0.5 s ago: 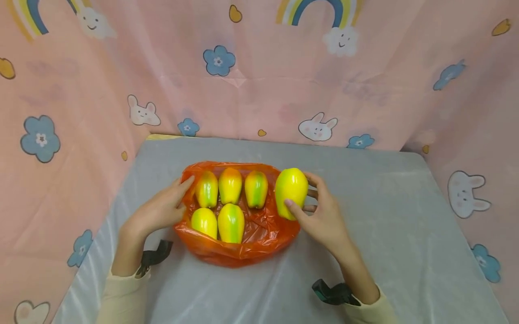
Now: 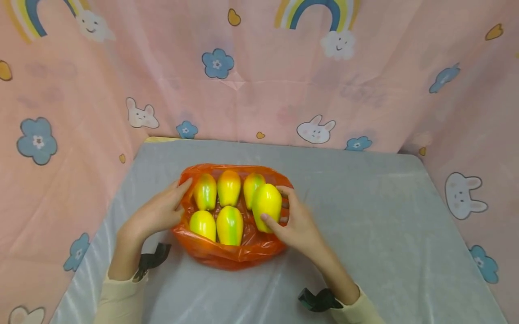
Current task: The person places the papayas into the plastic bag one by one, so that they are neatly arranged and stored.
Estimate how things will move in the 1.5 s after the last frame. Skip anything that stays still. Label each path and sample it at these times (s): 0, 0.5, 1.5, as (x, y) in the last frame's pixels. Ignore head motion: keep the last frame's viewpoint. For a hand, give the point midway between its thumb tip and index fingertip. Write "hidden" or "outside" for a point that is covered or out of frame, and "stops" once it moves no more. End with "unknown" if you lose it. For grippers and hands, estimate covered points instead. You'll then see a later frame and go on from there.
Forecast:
yellow papaya: (267, 207) (256, 217) (256, 226)
right hand: (274, 203) (265, 211) (263, 219)

